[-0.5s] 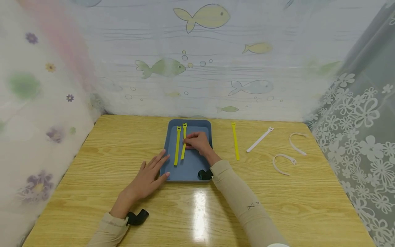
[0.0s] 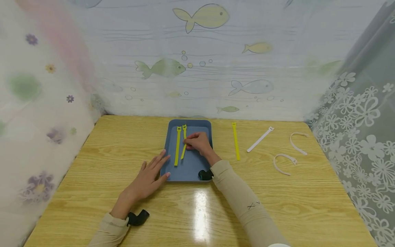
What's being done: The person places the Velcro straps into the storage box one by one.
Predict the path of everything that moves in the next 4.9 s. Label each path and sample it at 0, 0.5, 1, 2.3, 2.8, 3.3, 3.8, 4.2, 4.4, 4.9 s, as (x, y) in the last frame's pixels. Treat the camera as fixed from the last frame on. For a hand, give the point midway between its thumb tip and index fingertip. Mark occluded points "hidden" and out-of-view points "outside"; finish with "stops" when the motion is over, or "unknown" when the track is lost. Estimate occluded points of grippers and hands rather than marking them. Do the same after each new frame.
right hand: (183, 140) (183, 140) (184, 138) (190, 132) (196, 133) (209, 134) (224, 138) (227, 140) (229, 139) (233, 136)

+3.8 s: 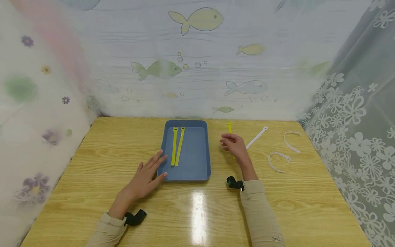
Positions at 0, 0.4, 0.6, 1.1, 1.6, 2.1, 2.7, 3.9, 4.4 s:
yellow Velcro strap: (230, 132) (230, 132) (230, 132) (230, 132) (231, 140) (232, 140) (233, 140) (230, 138) (229, 138)
right hand: (220, 137) (223, 139) (224, 139) (229, 136) (229, 139) stops

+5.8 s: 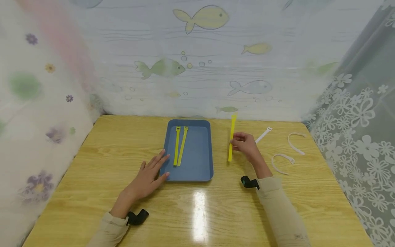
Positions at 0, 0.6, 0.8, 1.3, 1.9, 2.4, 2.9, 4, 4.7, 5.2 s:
yellow Velcro strap: (231, 139) (228, 142) (226, 143) (221, 145) (213, 148) (208, 149) (196, 147) (188, 127) (190, 136) (189, 141)
right hand: (230, 138) (226, 142) (224, 143) (219, 145) (211, 148) (206, 150) (194, 148) (184, 129) (188, 136) (188, 140)

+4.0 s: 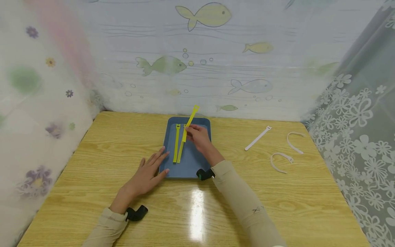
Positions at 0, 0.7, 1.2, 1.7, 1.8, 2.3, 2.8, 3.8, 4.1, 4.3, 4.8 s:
yellow Velcro strap: (188, 125) (190, 134) (188, 139) (189, 140) stops
right hand: (184, 127) (188, 134) (188, 138) (188, 137) (188, 137) (187, 137) (187, 137) (195, 131) (201, 132) (204, 135) (217, 137)

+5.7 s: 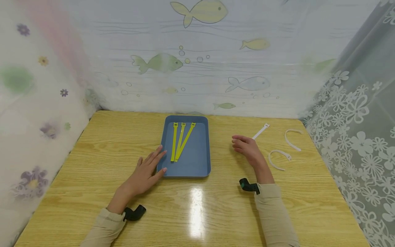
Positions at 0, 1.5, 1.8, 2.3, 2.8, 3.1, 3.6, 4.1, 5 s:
right hand: (231, 139) (253, 138) (255, 136) (257, 134) (256, 135) stops

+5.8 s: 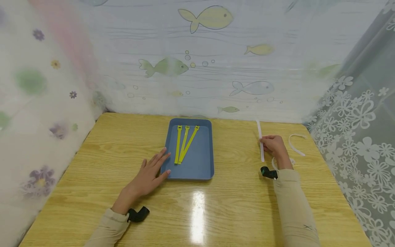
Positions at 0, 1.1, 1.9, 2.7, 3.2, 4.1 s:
straight white Velcro strap: (261, 140) (257, 137) (249, 136) (242, 139) (237, 143) (230, 147)
right hand: (258, 139) (254, 135) (246, 136) (240, 139) (234, 142) (226, 147)

